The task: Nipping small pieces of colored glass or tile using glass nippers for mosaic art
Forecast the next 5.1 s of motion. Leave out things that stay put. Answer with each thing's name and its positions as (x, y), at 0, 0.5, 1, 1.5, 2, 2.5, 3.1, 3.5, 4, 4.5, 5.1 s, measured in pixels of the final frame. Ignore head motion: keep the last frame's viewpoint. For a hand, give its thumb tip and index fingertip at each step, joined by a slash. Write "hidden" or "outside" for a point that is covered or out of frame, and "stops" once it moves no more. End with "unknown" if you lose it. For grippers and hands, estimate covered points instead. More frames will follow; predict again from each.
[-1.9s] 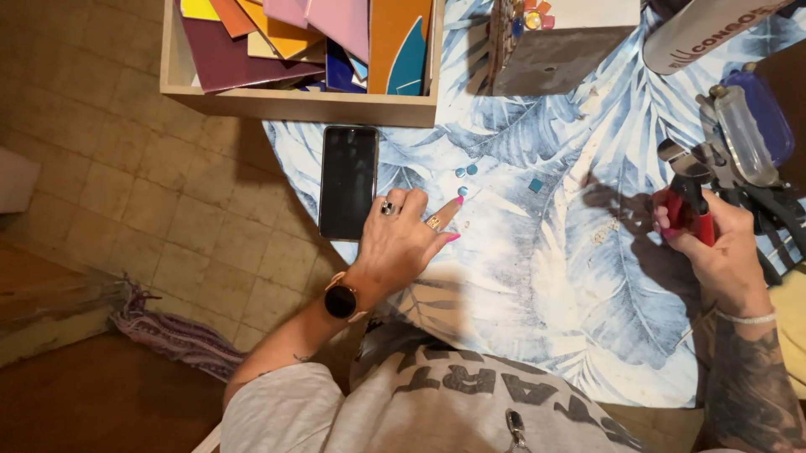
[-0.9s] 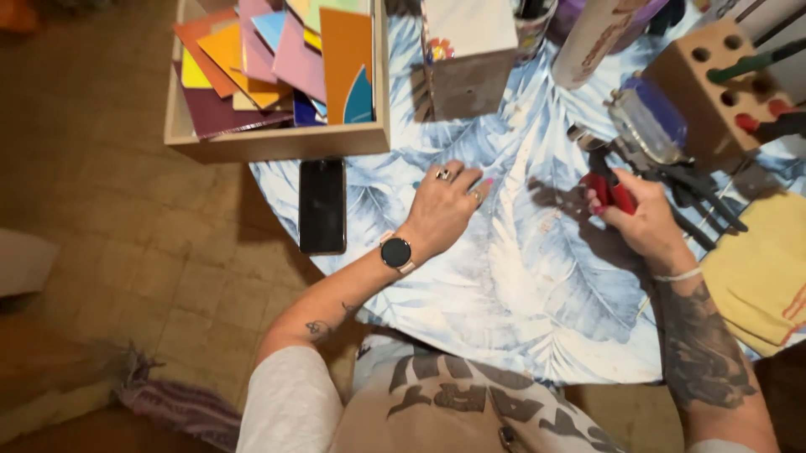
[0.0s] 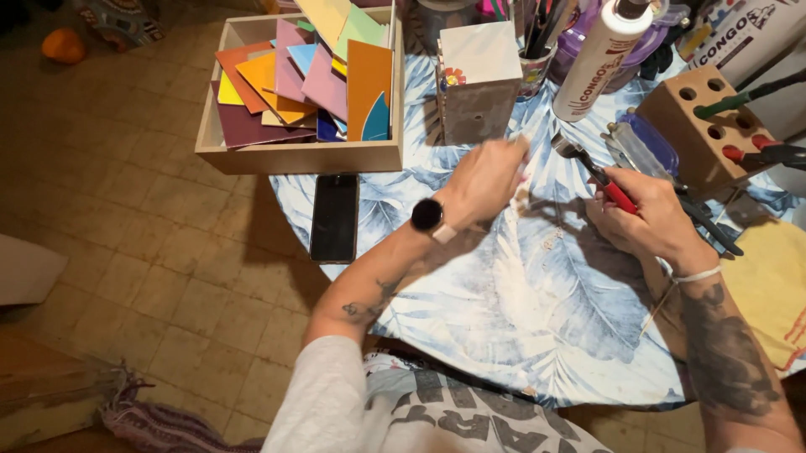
red-handled tile nippers: (598, 176) (598, 192) (600, 189) (591, 193) (591, 194) (591, 195) (595, 198) stops
small teal tile piece: hidden (548, 140) (551, 144) (562, 154) (560, 160) (558, 161) (559, 163) (560, 168) stops
left hand: (517, 167)/(520, 168) (548, 145)/(560, 127) (550, 149)/(543, 143) (555, 156)/(556, 142) (557, 156)/(556, 145) (552, 155)/(553, 145) (554, 145)/(559, 145) (553, 163)/(552, 176) stops
right hand: (609, 204)/(598, 185) (598, 218)/(605, 193) (598, 217)/(609, 190) (603, 225)/(600, 192) (604, 227)/(601, 191) (603, 228)/(602, 189) (604, 231)/(600, 196) (604, 232)/(597, 199) (606, 229)/(599, 193) (606, 233)/(597, 194) (607, 228)/(600, 208)

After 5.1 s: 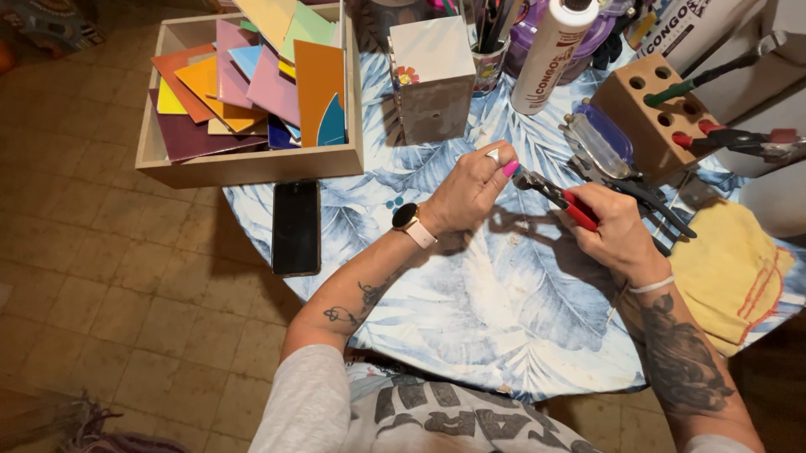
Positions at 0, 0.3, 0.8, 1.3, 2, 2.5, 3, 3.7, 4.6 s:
small teal tile piece: (518, 170) (517, 171) (518, 173) (519, 173) (517, 178) (514, 186) (522, 173) (518, 176) (518, 181)
left hand: (513, 162)/(510, 177) (512, 165)/(509, 177) (513, 167)/(510, 179) (515, 169)/(509, 182) (515, 170)/(507, 182) (514, 180)/(504, 190) (516, 165)/(512, 182) (515, 167)/(503, 184) (515, 173)/(503, 190)

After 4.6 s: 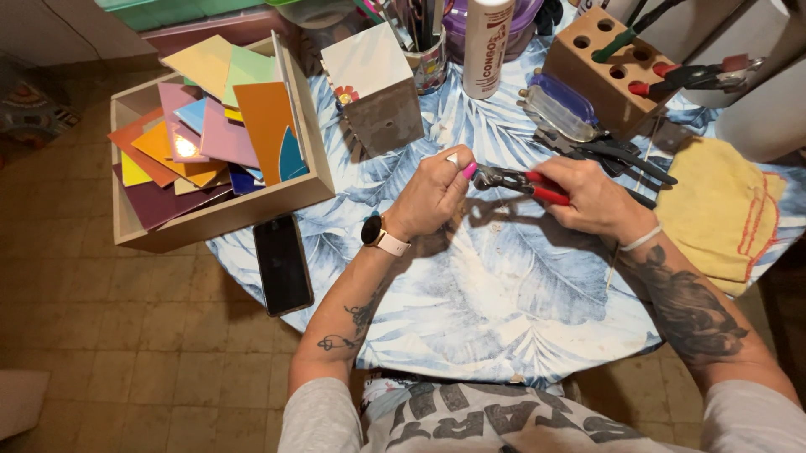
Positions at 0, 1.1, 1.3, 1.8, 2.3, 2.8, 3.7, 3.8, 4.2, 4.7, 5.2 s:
small teal tile piece: (476, 172) (469, 185) (468, 186) (476, 164) (475, 166) (474, 168) (473, 173) (473, 173) (472, 176) (471, 183) (471, 185)

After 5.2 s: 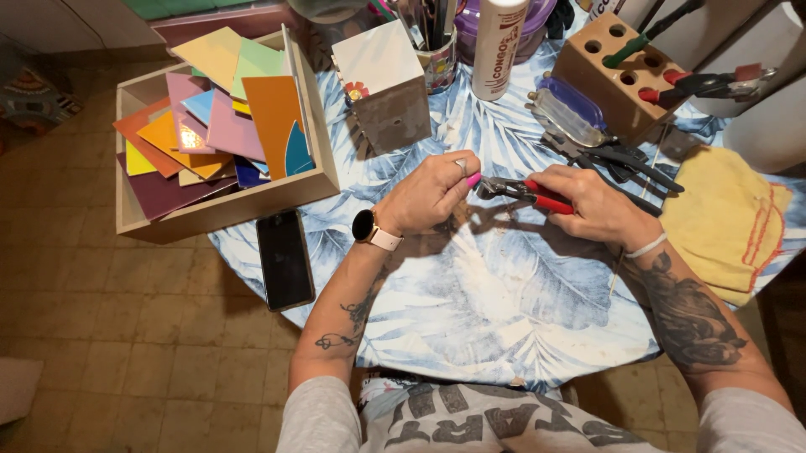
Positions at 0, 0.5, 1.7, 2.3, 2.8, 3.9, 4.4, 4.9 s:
small teal tile piece: (479, 184) (481, 181) (478, 175) (486, 167) stops
left hand: (478, 175)/(469, 189) (478, 170)/(469, 188) (472, 167)/(475, 176) (482, 159)/(478, 177) (479, 160)/(475, 181) stops
right hand: (551, 216)/(526, 182) (552, 212)/(529, 183) (553, 210)/(531, 177) (554, 209)/(534, 172) (553, 207)/(533, 176) (550, 213)/(526, 177) (550, 210)/(529, 173) (543, 201)/(530, 179)

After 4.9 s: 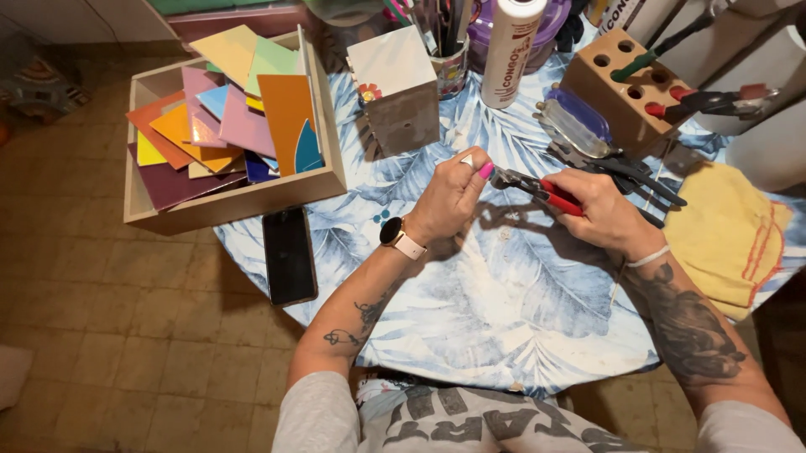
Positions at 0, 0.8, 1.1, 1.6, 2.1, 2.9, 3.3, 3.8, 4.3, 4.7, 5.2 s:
small teal tile piece: (492, 172) (493, 173) (485, 184) (484, 191) (492, 171) (492, 169) (491, 173) (493, 176) (486, 189) (486, 181) (494, 175)
left hand: (486, 164)/(485, 182) (489, 165)/(485, 180) (485, 176)/(479, 187) (483, 182)/(480, 192) (487, 166)/(487, 181) (486, 163)/(484, 180) (487, 167)/(483, 182) (488, 169)/(487, 184) (485, 179)/(479, 191) (480, 170)/(479, 188) (490, 168)/(489, 181)
right hand: (550, 207)/(538, 186) (555, 213)/(538, 187) (556, 221)/(534, 185) (557, 225)/(533, 192) (558, 217)/(538, 182) (553, 212)/(538, 183) (559, 215)/(540, 176) (557, 209)/(545, 187) (557, 223)/(536, 186) stops

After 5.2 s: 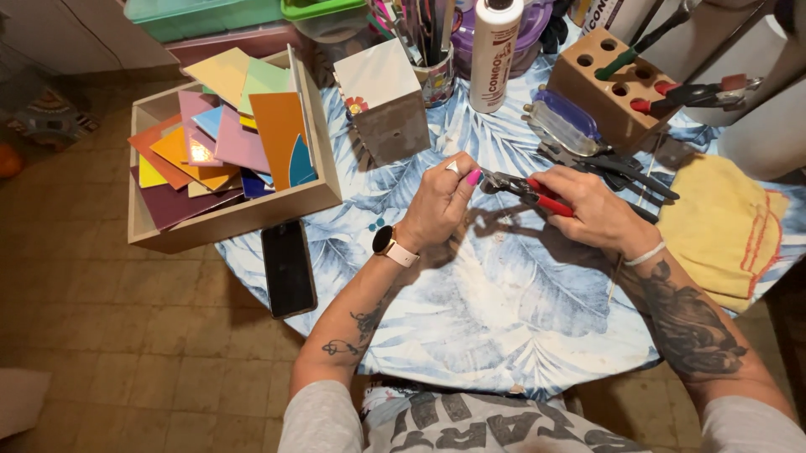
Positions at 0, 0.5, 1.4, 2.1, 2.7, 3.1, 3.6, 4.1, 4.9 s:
red-handled tile nippers: (526, 189) (527, 189) (528, 194) (519, 175) (523, 174) (524, 177) (523, 177) (524, 184) (566, 152)
small teal tile piece: (480, 179) (479, 179) (479, 184) (478, 165) (480, 173) (482, 176) (482, 175) (482, 180) (466, 156)
left hand: (475, 173)/(476, 184) (474, 171)/(475, 185) (476, 176)/(474, 190) (470, 162)/(471, 183) (473, 169)/(472, 191) (476, 172)/(472, 194) (477, 171)/(473, 195) (477, 175)/(473, 199) (456, 149)/(473, 143)
right hand: (551, 218)/(528, 182) (549, 214)/(530, 187) (547, 213)/(531, 193) (544, 198)/(551, 142) (553, 198)/(556, 131) (555, 193)/(552, 142) (541, 199)/(547, 138) (559, 204)/(551, 162) (555, 187)/(536, 157)

